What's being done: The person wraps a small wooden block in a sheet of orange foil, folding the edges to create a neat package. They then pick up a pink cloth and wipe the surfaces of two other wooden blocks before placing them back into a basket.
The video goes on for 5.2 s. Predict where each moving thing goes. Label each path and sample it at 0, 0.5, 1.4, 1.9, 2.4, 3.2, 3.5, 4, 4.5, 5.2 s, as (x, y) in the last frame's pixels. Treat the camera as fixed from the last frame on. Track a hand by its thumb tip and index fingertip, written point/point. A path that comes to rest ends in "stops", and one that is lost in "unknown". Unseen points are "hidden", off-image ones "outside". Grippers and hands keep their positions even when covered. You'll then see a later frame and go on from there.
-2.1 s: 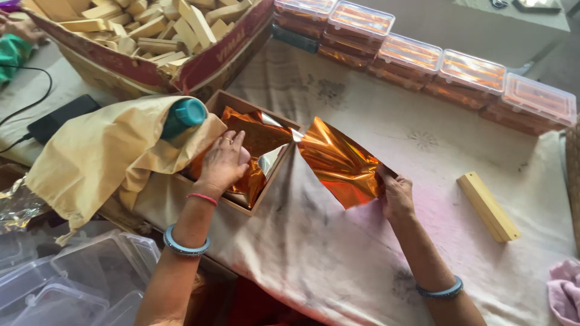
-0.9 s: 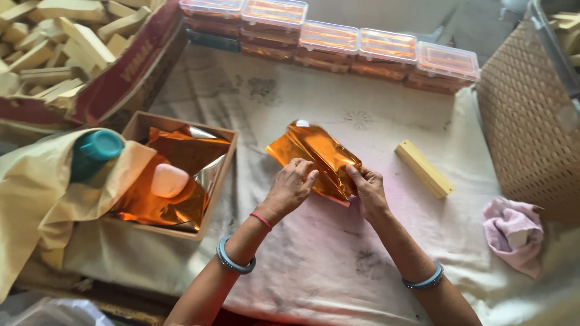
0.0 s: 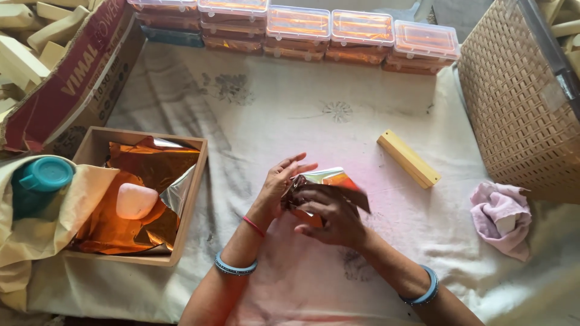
orange and silver foil sheet: (324, 188) (319, 184) (319, 170) (328, 165) (328, 174) (323, 181) (328, 165) (329, 170) (324, 154) (334, 161)
left hand: (296, 162)/(306, 154) (300, 169)/(302, 154) (296, 167)/(299, 157) (308, 176)/(299, 142) (306, 175)/(312, 161) (298, 165)/(295, 175) (311, 175)/(309, 169) (300, 163)/(304, 165) (293, 160)/(301, 162) (299, 167)/(307, 162)
right hand: (296, 230)/(297, 209) (309, 212)/(305, 191) (349, 164)/(349, 156) (366, 161)/(366, 161) (365, 172)/(366, 167) (364, 160)/(360, 164) (368, 157)/(363, 161) (367, 158)/(370, 148) (355, 171)/(355, 148) (351, 173)/(369, 133)

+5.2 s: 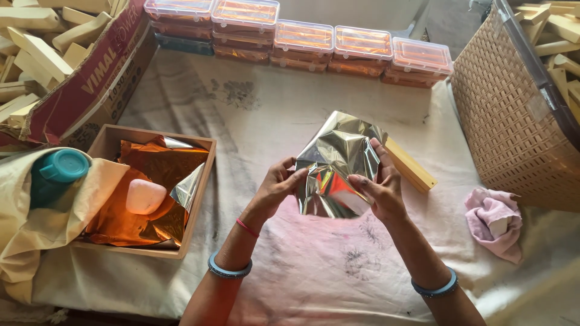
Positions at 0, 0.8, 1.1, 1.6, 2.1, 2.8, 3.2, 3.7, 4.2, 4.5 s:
orange and silver foil sheet: (337, 166) (335, 170) (338, 172) (334, 173) (337, 175) (342, 175) (341, 188) (341, 181) (328, 171) (333, 175)
left hand: (304, 169)/(311, 165) (299, 163)/(300, 145) (328, 168)/(329, 149) (327, 211)/(326, 191) (331, 193)/(334, 156) (314, 220)/(316, 213) (312, 218)/(322, 205) (313, 217)/(324, 198) (303, 220)/(307, 216) (305, 212)/(291, 214)
right hand: (354, 177)/(371, 141) (337, 188)/(350, 157) (341, 189)/(348, 155) (347, 194)/(347, 154) (343, 196)/(333, 168) (339, 186)/(350, 167) (344, 185)/(349, 171) (341, 181)/(345, 178) (314, 178)/(312, 155) (302, 202)/(309, 167)

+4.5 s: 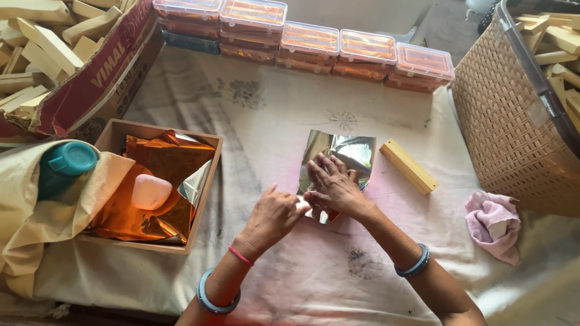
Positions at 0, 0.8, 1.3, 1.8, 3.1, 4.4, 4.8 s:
orange and silver foil sheet: (336, 172) (336, 175) (333, 170) (332, 174) (326, 184) (321, 179) (324, 174)
left hand: (308, 208)/(295, 210) (339, 169)/(342, 156) (344, 204)/(345, 160) (339, 203)/(336, 162) (309, 222)/(309, 202) (356, 199)/(351, 170) (346, 196)/(350, 176)
right hand: (304, 199)/(311, 164) (338, 237)/(333, 206) (364, 193)/(361, 187) (333, 153)/(329, 145) (308, 189)/(312, 160) (319, 151)/(329, 127) (323, 142)/(331, 137)

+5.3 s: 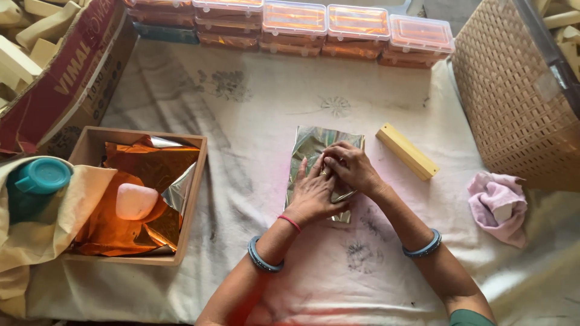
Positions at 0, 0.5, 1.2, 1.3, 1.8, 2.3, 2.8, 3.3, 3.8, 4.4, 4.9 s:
pale yellow wooden block: (408, 151) (408, 151) (408, 151) (408, 151) (408, 151) (403, 149) (363, 149) (323, 149) (323, 154) (327, 155) (328, 156)
left hand: (348, 205)/(337, 165) (331, 172)/(335, 153) (337, 177)/(338, 160) (337, 178)/(337, 162) (344, 190)/(340, 162) (343, 193)/(340, 164) (329, 194)/(342, 163) (328, 203)/(340, 170) (335, 203)/(344, 172) (341, 208)/(341, 175) (346, 207)/(342, 173)
right hand: (327, 161)/(325, 153) (339, 224)/(340, 209) (343, 200)/(342, 177) (344, 194)/(341, 185) (358, 208)/(368, 220) (395, 158)/(411, 134) (368, 159)/(373, 138) (332, 154)/(328, 134) (330, 161)/(328, 140) (333, 139)/(339, 117) (335, 139)/(335, 128)

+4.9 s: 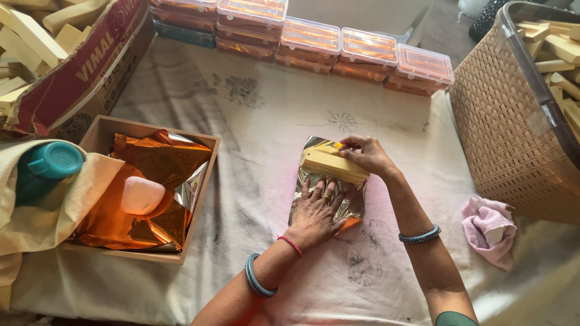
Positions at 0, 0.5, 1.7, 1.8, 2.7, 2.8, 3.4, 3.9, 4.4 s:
orange and silver foil sheet: (328, 186) (327, 188) (320, 172) (320, 171) (322, 177) (322, 177) (325, 178) (332, 181) (331, 180)
left hand: (348, 219)/(346, 186) (342, 211)/(343, 186) (304, 151)/(308, 149) (303, 151)/(307, 149) (301, 164)/(303, 162) (303, 166)/(304, 164) (308, 169)/(309, 163) stops
right hand: (340, 152)/(340, 142) (340, 164)/(341, 162) (339, 177)/(335, 165) (338, 178)/(335, 165) (340, 177)/(340, 170) (340, 177)/(340, 170) (341, 177)/(345, 172) (357, 166)/(359, 155) (360, 168)/(358, 156)

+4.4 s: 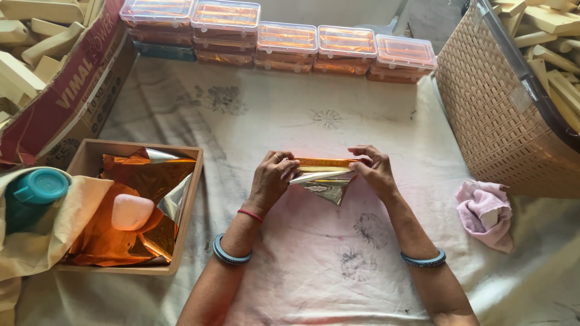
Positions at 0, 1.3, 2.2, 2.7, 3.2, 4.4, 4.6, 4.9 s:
orange and silver foil sheet: (324, 178) (322, 181) (328, 157) (327, 162) (326, 157) (320, 164) (319, 163) (316, 160)
pale yellow wooden block: (322, 168) (324, 172) (329, 155) (332, 157) (336, 149) (333, 152) (333, 149) (334, 147)
left hand: (298, 168)/(298, 162) (301, 176)/(300, 171) (291, 163)/(278, 122) (310, 165)/(307, 134) (302, 172)/(307, 150) (313, 186)/(299, 163) (317, 187)/(315, 172) (314, 180)/(312, 171)
right hand: (352, 163)/(349, 152) (330, 172)/(327, 159) (345, 156)/(339, 150) (346, 162)/(337, 153) (349, 153)/(341, 146) (345, 156)/(337, 148) (346, 155)/(339, 147) (348, 151)/(340, 144)

